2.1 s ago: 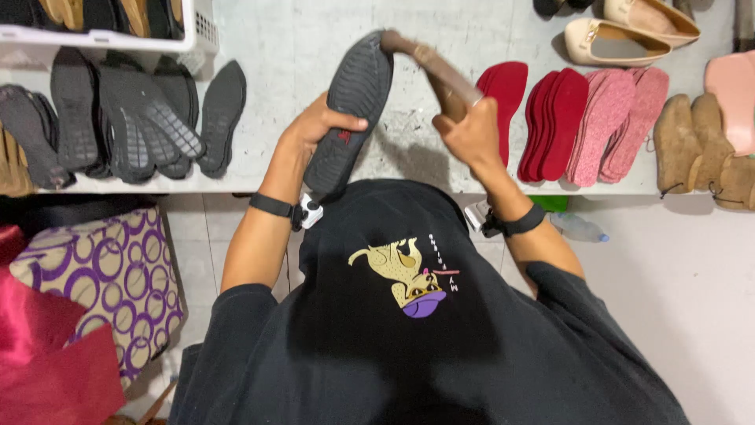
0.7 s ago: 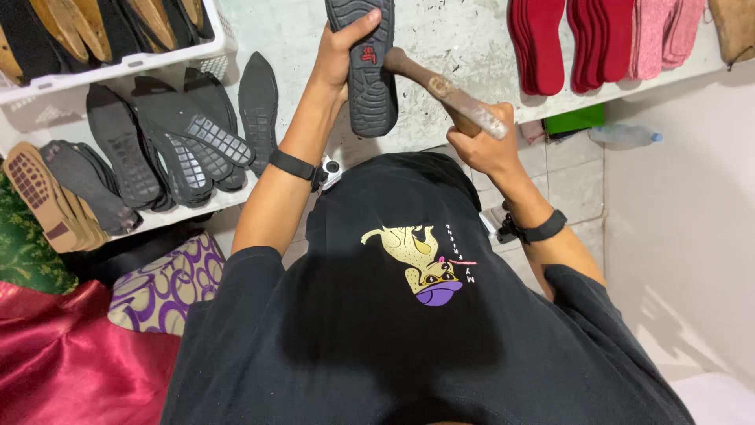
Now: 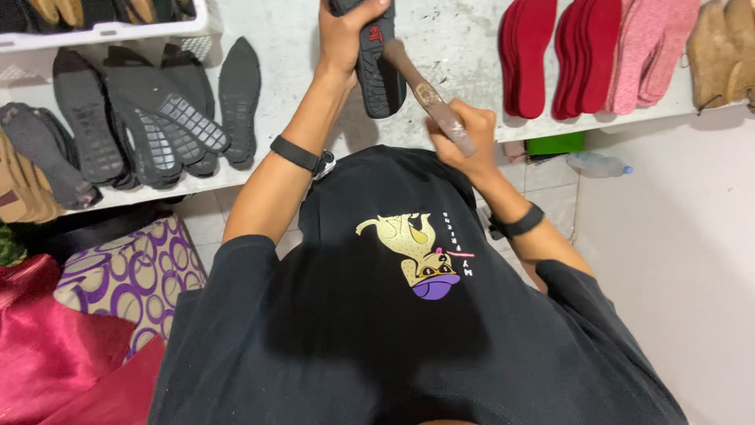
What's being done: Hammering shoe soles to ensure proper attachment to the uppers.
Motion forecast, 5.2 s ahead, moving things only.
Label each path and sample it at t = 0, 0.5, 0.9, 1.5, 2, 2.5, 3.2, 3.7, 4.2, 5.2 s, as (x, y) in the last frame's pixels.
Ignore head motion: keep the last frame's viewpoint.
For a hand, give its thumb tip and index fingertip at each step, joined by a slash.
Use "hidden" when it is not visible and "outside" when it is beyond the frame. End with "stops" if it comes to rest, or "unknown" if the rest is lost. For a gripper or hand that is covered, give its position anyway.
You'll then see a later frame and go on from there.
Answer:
black shoe with ridged sole and red logo: (374, 33) (389, 9) (402, 5) (392, 17) (363, 48) (315, 38) (296, 73) (329, 58) (356, 46) (361, 34)
hammer with wooden handle: (432, 104) (410, 49) (411, 72) (463, 72) (426, 121) (390, 141) (359, 155) (367, 133) (426, 103) (418, 120)
left hand: (385, 12)/(377, 3) outside outside outside (376, 31)/(368, 14) (325, 35)/(317, 5) (305, 62)/(303, 42) (341, 51)/(335, 30) (366, 29)/(360, 24) (364, 17)/(363, 13)
right hand: (428, 131)/(442, 127) (408, 84)/(430, 63) (409, 80)/(440, 71) (478, 91)/(491, 94) (438, 126)/(457, 121) (418, 146)/(422, 139) (369, 161)/(388, 160) (374, 143)/(405, 140) (434, 114)/(454, 113) (421, 127)/(448, 121)

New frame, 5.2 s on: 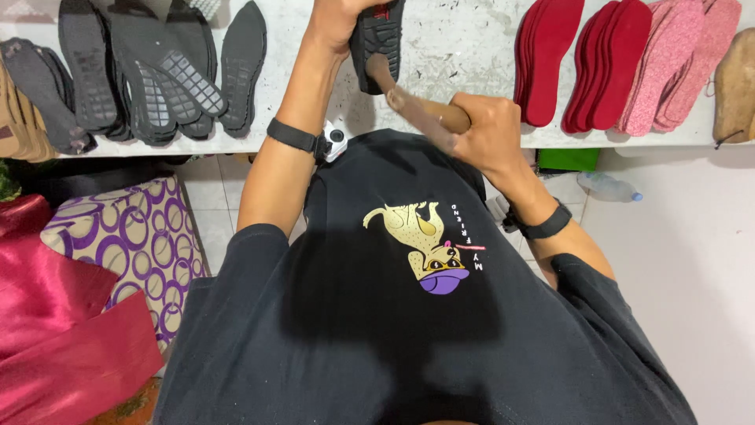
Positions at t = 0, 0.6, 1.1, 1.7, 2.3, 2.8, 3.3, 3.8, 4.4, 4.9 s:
black shoe with ridged sole and red logo: (379, 17) (371, 14) (383, 23) (386, 18) outside (405, 29) (360, 52) (344, 54) (358, 66) (361, 65)
hammer with wooden handle: (425, 113) (437, 130) (428, 101) (458, 82) (497, 15) outside (431, 60) (396, 82) (433, 57) (484, 38)
left hand: outside outside (396, 13)/outside (402, 5)/outside (428, 4)/outside (419, 40)/outside (372, 58)/(375, 3) (363, 63)/(368, 7) (376, 76)/outside (382, 66)/(375, 61)
right hand: (427, 122)/(456, 119) (449, 136)/(468, 133) (437, 111)/(460, 113) (475, 97)/(485, 99) (515, 32)/(531, 36) outside (442, 77)/(460, 76) (419, 105)/(434, 103) (433, 74)/(447, 74) (459, 50)/(479, 51)

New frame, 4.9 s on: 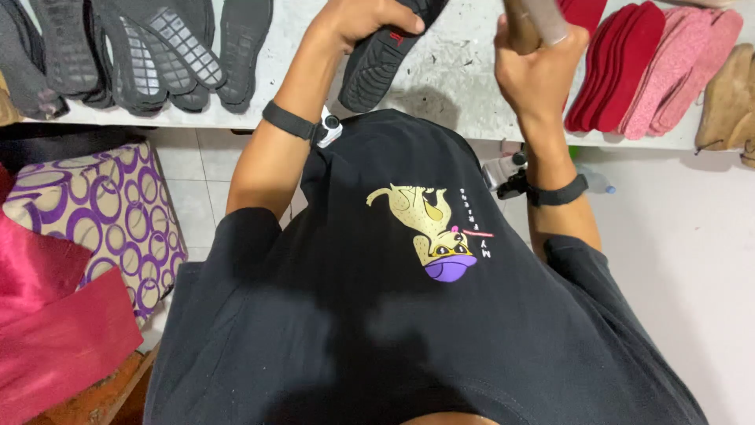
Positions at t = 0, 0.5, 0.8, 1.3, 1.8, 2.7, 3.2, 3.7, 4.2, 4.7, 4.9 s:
black shoe with ridged sole and red logo: (393, 33) (389, 26) (379, 25) (379, 21) (380, 16) (402, 7) (406, 13) outside outside outside outside
hammer with wooden handle: (526, 17) (462, 60) (474, 35) (463, 6) outside (469, 7) outside (456, 61) (396, 82) (362, 105) (358, 103)
left hand: (414, 36)/(406, 31) (405, 29)/(409, 2) (402, 30)/outside (400, 31)/outside (400, 22)/outside (415, 21)/outside (424, 11)/outside outside outside outside outside
right hand: (501, 26)/(518, 30) (480, 77)/(491, 83) (484, 60)/(498, 66) (472, 41)/(485, 42) outside (489, 30)/(503, 28) (531, 13)/outside (475, 79)/(487, 76) (410, 97)/(437, 98) (387, 116)/(399, 109) (388, 118)/(394, 109)

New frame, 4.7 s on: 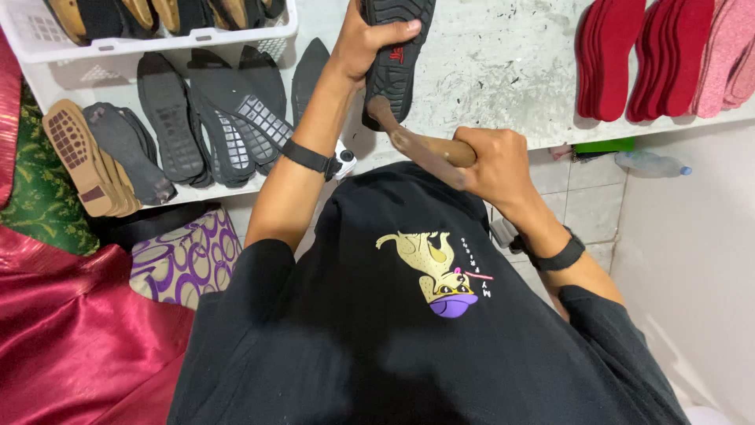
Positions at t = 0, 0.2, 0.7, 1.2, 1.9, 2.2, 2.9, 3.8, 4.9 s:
black shoe with ridged sole and red logo: (395, 47) (391, 42) (390, 37) (399, 37) (434, 8) (434, 18) (424, 15) (425, 22) (425, 33)
hammer with wooden handle: (425, 149) (421, 148) (427, 140) (456, 112) (473, 116) (486, 101) (468, 129) outside (514, 39)
left hand: (415, 21)/(412, 4) (410, 18)/(408, 5) (404, 9)/(405, 6) (415, 19)/(415, 10) (456, 8)/outside (452, 20)/outside (442, 14)/outside (438, 42)/outside (435, 43)/(451, 3)
right hand: (450, 153)/(460, 145) (451, 156)/(456, 146) (457, 145)/(465, 139) (475, 127)/(493, 121) (508, 118)/(515, 109) (523, 108)/(531, 100) (507, 135)/(510, 123) (563, 13)/(572, 12) (542, 61)/(558, 61)

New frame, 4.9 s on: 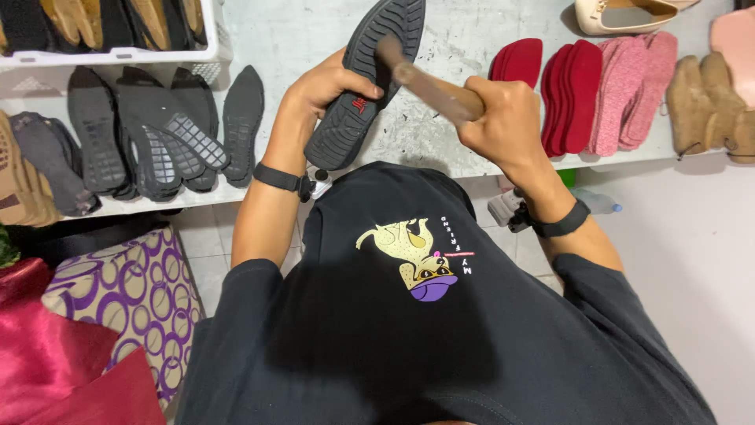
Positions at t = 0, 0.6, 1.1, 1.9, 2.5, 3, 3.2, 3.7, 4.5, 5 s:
black shoe with ridged sole and red logo: (366, 85) (367, 85) (355, 76) (339, 85) (320, 81) (327, 86) (330, 90) (347, 96) (360, 105) (334, 96)
hammer with wooden handle: (434, 90) (487, 39) (437, 82) (374, 140) (351, 175) (373, 140) (385, 141) (462, 78) (415, 87) (462, 81)
left hand: (374, 92)/(387, 62) (379, 86)/(387, 53) (372, 79)/(369, 36) (352, 62)/(354, 59) (336, 66)/(340, 65) (337, 67)/(340, 67) (337, 66)/(343, 61) (358, 93)/(370, 66) (378, 102)/(382, 71) (344, 92)/(348, 70)
right hand: (459, 108)/(471, 108) (480, 55)/(476, 35) (464, 104)/(473, 103) (406, 149)/(418, 139) (386, 174)/(392, 164) (393, 160)/(402, 161) (401, 150)/(412, 151) (447, 90)/(452, 82) (443, 104)/(449, 98) (458, 97)/(474, 93)

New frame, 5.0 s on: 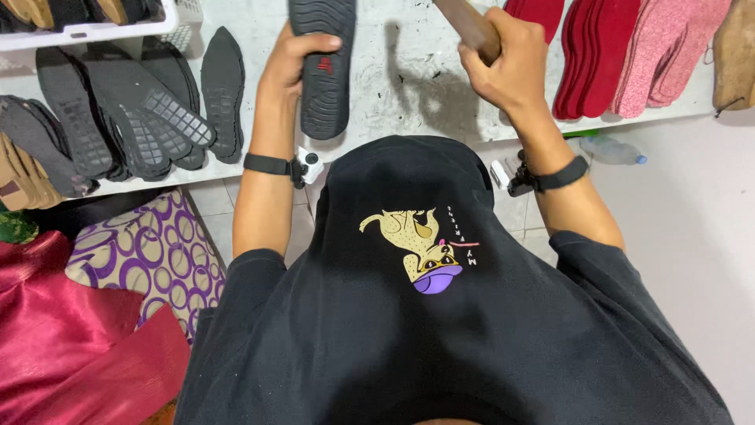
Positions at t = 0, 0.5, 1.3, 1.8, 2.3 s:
black shoe with ridged sole and red logo: (324, 52) (285, 87) (252, 60) outside outside
hammer with wooden handle: (467, 24) (396, 40) outside stops
left hand: (335, 47)/(338, 19) (286, 81)/(282, 55) (251, 40)/(247, 19) outside outside
right hand: (463, 44)/(481, 37) (416, 70)/(420, 35) (348, 56)/(351, 35) (316, 61)/outside (368, 63)/outside

